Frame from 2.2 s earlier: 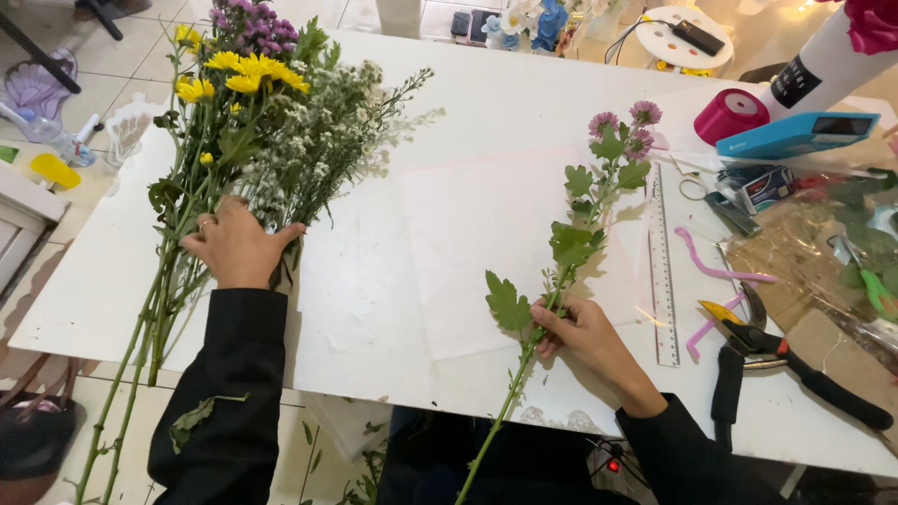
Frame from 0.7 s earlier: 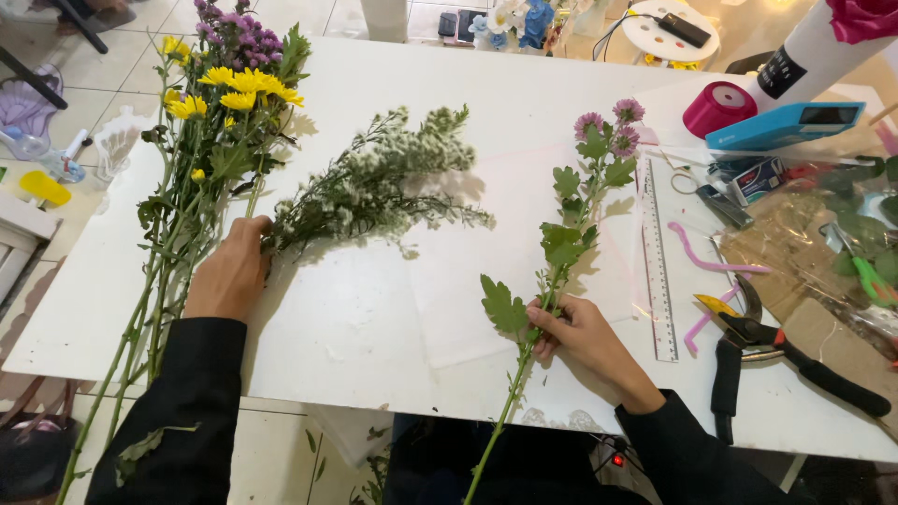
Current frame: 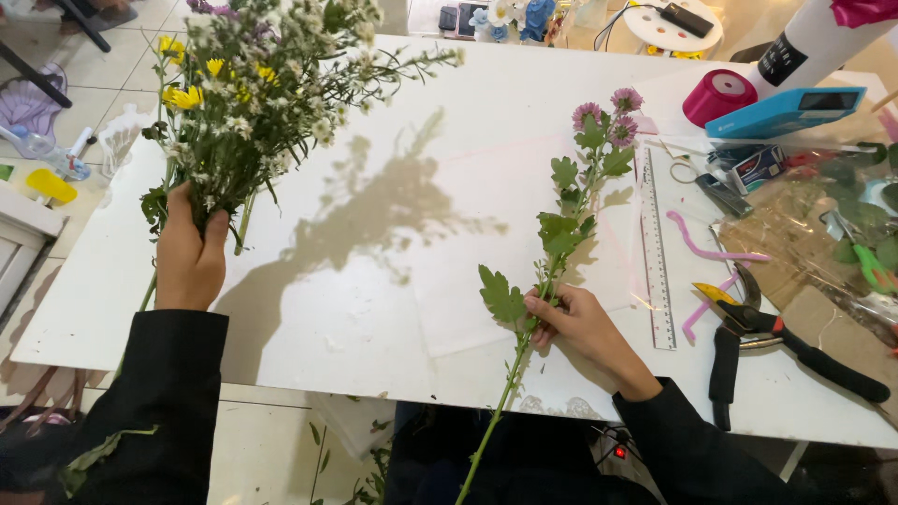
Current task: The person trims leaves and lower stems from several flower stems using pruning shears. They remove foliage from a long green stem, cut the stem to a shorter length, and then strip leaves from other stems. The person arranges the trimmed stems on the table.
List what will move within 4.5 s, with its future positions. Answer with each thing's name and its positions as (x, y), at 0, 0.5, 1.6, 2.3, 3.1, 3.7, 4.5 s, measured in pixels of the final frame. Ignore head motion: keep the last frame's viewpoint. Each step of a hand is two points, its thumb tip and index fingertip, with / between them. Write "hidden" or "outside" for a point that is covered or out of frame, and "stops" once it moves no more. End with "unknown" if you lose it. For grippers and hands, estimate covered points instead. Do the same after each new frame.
bunch of small white aster flowers: (260, 105) (309, 147) (359, 160) (428, 184) (432, 173) (489, 222) (521, 207)
purple chrysanthemum stem with broad leaves: (553, 269) (552, 270) (554, 272) (543, 271) (544, 269) (531, 294) (566, 280)
long thin green stem with narrow leaves: hidden hidden hidden (414, 165) (405, 151) (447, 201) (475, 213)
left hand: (219, 220)/(193, 190) (256, 244)/(228, 228) (272, 224)/(272, 196) (315, 243)/(335, 220) (299, 242)/(300, 232) (357, 267)/(353, 272) (271, 302)/(303, 278)
right hand: (528, 308)/(530, 321) (528, 308)/(528, 318) (525, 309)/(526, 317) (515, 309)/(532, 327) (514, 305)/(534, 326) (488, 329)/(527, 340) (404, 245)/(392, 270)

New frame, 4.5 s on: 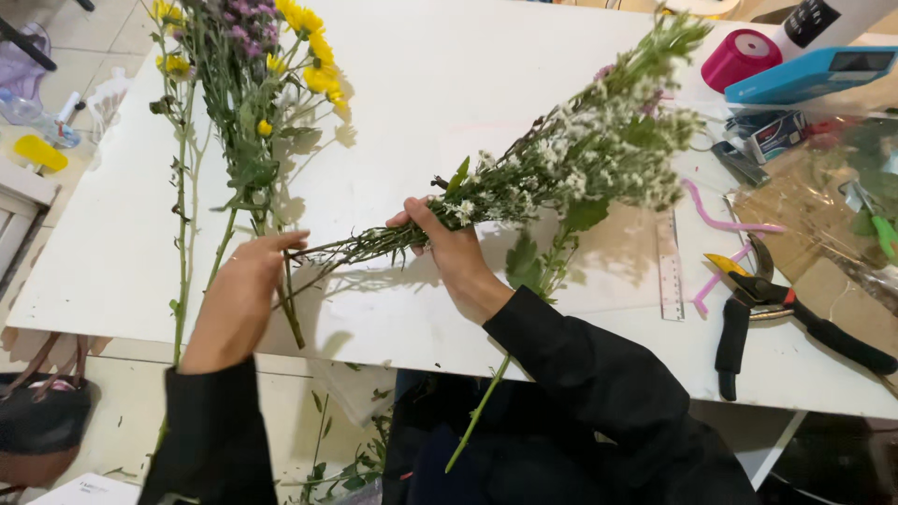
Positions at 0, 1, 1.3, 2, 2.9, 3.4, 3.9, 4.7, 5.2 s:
bunch of small white aster flowers: (533, 168) (578, 142) (574, 139) (551, 167) (512, 185) (496, 194) (506, 182) (330, 100) (351, 133)
slim sprig of white aster flowers: hidden hidden hidden (435, 149) (382, 154) (401, 152) stops
short green stem with bushy leafy top: (617, 98) (599, 85) (592, 91) (576, 103) stops
long thin green stem with narrow leaves: (484, 175) (536, 182) (531, 187) (497, 217) (497, 230) stops
left hand: (271, 265)/(304, 242) (472, 305)/(482, 285) (454, 312)/(465, 303) (438, 309)/(424, 274) (371, 283)/(347, 257) (427, 298)/(387, 257) (454, 234)/(439, 220) (318, 180)/(303, 186) (390, 212)/(320, 198)
right hand: (410, 207)/(397, 234) (501, 215)/(503, 239) (501, 252)/(486, 241) (485, 261)/(495, 258) (539, 201)/(551, 179) (541, 207)/(523, 159) (572, 176)/(570, 156) (571, 171)/(572, 169) (573, 171)/(573, 173)

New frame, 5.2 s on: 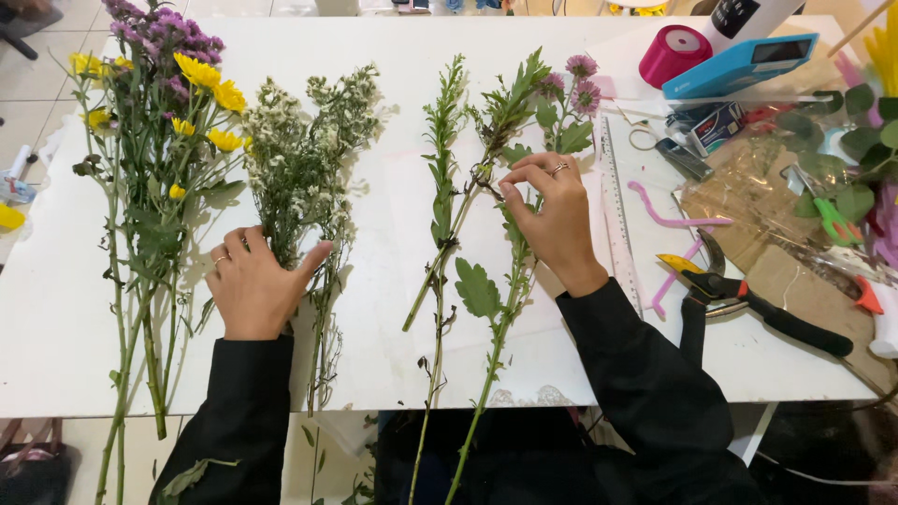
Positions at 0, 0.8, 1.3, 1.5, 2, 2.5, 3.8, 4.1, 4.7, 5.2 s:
bunch of small white aster flowers: (281, 175) (318, 182) (314, 189) stops
short green stem with bushy leafy top: (480, 173) (480, 173) (480, 173) (484, 159) (537, 93) (563, 100) (597, 100) (583, 90) (561, 80) (530, 67)
left hand: (330, 252)/(258, 244) (332, 261)/(280, 235) (466, 231)/(454, 215) (453, 221)/(446, 221) (486, 223)/(481, 218) (484, 231)/(485, 224) (506, 249)/(503, 241) (503, 246)/(497, 237) (493, 235)/(490, 228) (483, 231)/(481, 224)
right hand: (508, 192)/(508, 193) (513, 185)/(515, 189) (529, 179)/(526, 184) (533, 178)/(530, 180) (561, 140)/(541, 121) (554, 146)/(551, 142) (603, 143)/(613, 128) (549, 168)/(567, 157) (517, 195)/(530, 209) (557, 169)/(527, 164)

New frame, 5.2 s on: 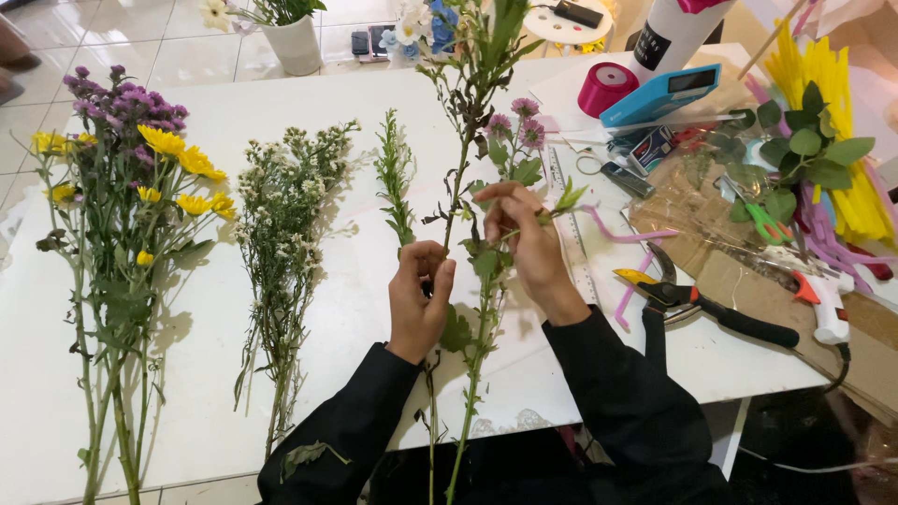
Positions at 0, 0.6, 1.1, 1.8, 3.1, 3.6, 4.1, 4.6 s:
short green stem with bushy leafy top: (467, 123) (444, 124) (466, 129) (440, 128) (460, 136) (441, 135) (447, 133) (446, 128)
left hand: (446, 269)/(443, 262) (436, 261)/(433, 255) (450, 267)/(443, 261) (435, 261)/(431, 255) (442, 267)/(441, 259) (425, 266)/(440, 261) (438, 274)/(444, 274) (437, 272)/(454, 276)
right hand: (506, 206)/(479, 205) (459, 235)/(452, 246) (465, 216)/(470, 220) (462, 282)/(468, 283) (435, 256)/(437, 209) (423, 271)/(429, 275) (407, 331)/(412, 322) (447, 147)/(455, 136)

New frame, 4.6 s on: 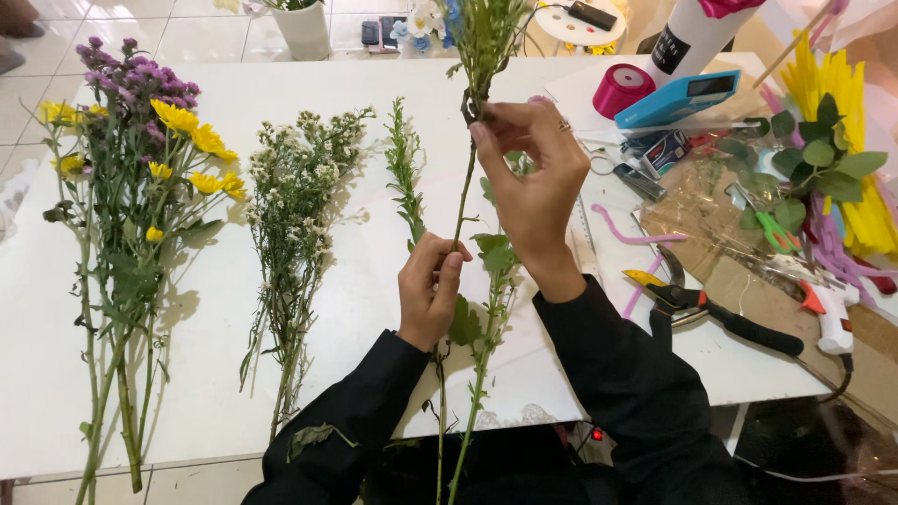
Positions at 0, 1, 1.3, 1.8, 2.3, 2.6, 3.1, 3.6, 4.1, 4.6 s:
short green stem with bushy leafy top: (476, 112) (480, 123) (480, 121) (494, 118) (465, 113) (469, 118) (478, 124) (487, 126) (500, 126) (495, 127)
left hand: (453, 260)/(469, 265) (443, 269)/(461, 283) (454, 262)/(471, 268) (458, 264)/(475, 270) (444, 260)/(463, 267) stops
right hand: (476, 131)/(485, 120) (437, 297)/(418, 292) (525, 126)/(505, 112) (505, 132)/(484, 122) (484, 183)/(483, 182) (415, 478)/(367, 421) (469, 104)/(483, 120) (504, 105)/(500, 139) (516, 119)/(526, 120) (508, 140)/(530, 125)

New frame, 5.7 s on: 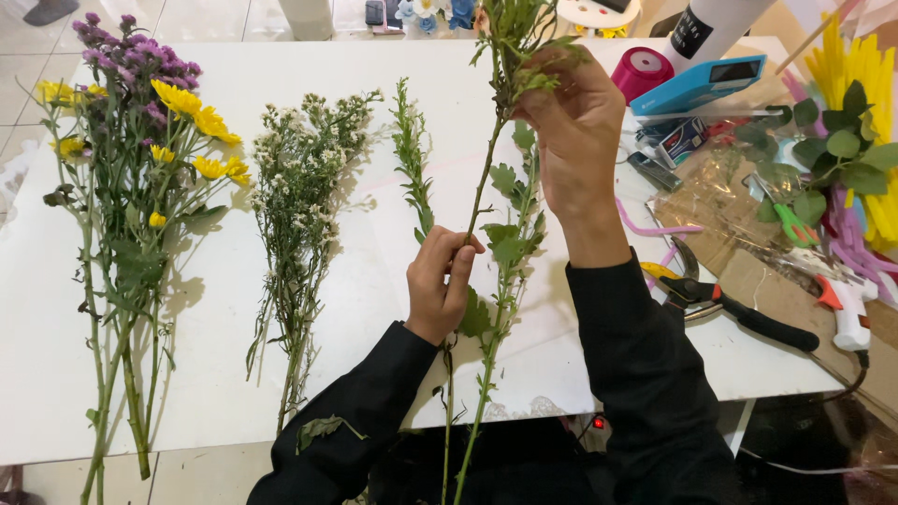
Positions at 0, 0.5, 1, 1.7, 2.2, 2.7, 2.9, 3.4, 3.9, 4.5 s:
short green stem with bushy leafy top: (504, 107) (519, 104) (536, 101) (513, 98) (572, 198) (531, 272) (531, 275) (538, 285) (536, 291) (533, 293)
left hand: (468, 256)/(480, 259) (473, 255)/(483, 260) (466, 247)/(477, 256) (461, 241)/(473, 251) (464, 312)/(464, 310) (431, 363)/(427, 356) (435, 370)/(431, 361) (435, 369)/(433, 358) (433, 373)/(435, 362) (441, 373)/(435, 364)
right hand: (519, 90)/(530, 74) (540, 79)/(537, 44) (561, 98)/(565, 87) (570, 123)/(575, 123) (566, 278)/(571, 244) (525, 299)/(538, 286) (522, 300)/(540, 293) (521, 307)/(532, 315) (454, 422)/(444, 370) (531, 301)/(535, 298)

